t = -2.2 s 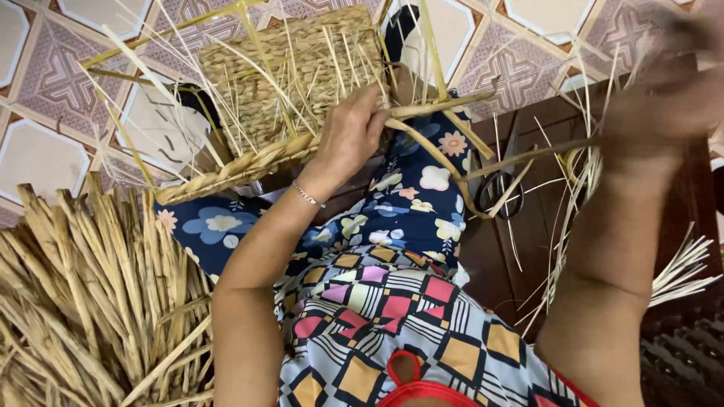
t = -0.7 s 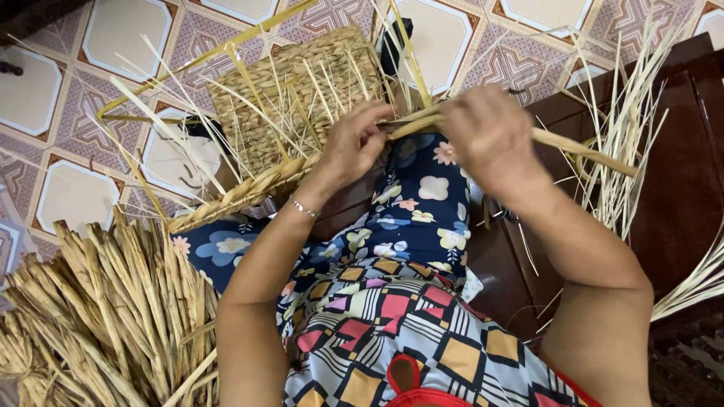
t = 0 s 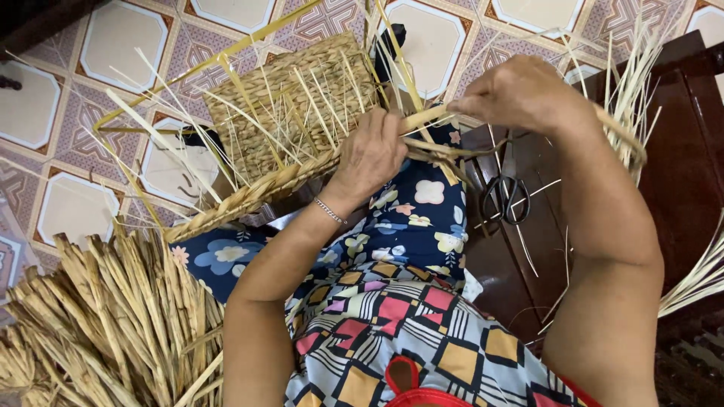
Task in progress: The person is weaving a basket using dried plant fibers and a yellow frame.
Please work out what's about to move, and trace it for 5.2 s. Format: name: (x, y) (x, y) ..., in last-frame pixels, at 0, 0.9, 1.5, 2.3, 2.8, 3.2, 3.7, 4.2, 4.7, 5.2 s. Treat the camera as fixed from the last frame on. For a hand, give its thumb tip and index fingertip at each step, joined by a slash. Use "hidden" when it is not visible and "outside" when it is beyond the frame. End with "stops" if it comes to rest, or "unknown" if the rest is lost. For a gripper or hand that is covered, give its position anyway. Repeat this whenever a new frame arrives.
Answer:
left hand: (397, 138)/(393, 125) (379, 120)/(375, 121) (381, 122)/(398, 106) (396, 115)/(400, 107) (404, 129)/(401, 131) (395, 107)/(384, 92) (393, 116)/(407, 104) (402, 115)/(404, 114) (393, 107)/(384, 91) (400, 106)/(401, 108)
right hand: (458, 110)/(473, 106) (400, 127)/(425, 125) (435, 137)/(437, 113) (445, 95)/(448, 96) (411, 111)/(427, 96) (427, 114)/(434, 105) (443, 133)/(449, 126) (439, 83)/(447, 80) (415, 107)/(403, 89) (424, 111)/(407, 99)

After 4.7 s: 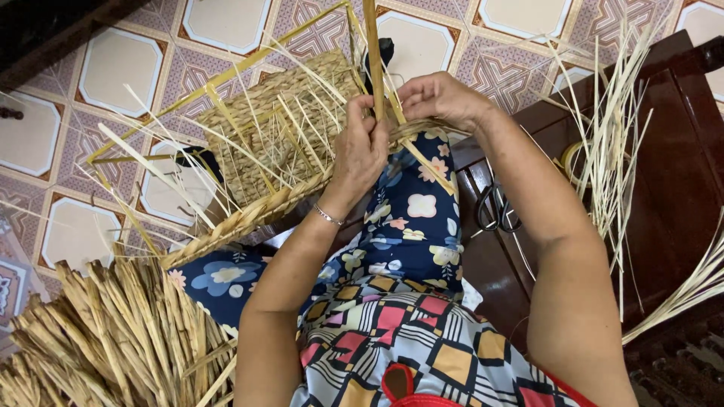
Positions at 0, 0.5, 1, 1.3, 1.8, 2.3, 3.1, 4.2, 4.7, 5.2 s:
partly woven basket with yellow frame: (260, 161) (257, 163) (262, 160) (258, 156) (262, 157) (260, 162) (258, 161) (229, 140) (191, 143) (227, 93)
left hand: (383, 118)/(373, 103) (391, 116)/(392, 118) (404, 155)/(392, 114) (391, 139)/(397, 121) (408, 153)/(412, 106) (407, 136)/(407, 126) (416, 129)/(404, 125) (273, 56)/(267, 79) (268, 5)/(277, 0) (244, 69)/(234, 49)
right hand: (406, 116)/(393, 99) (416, 119)/(398, 108) (411, 95)/(409, 101) (451, 82)/(444, 88) (533, 90)/(516, 87) (450, 143)/(436, 122) (431, 105)/(428, 105) (381, 70)/(377, 94) (342, 55)/(340, 66) (389, 3)/outside

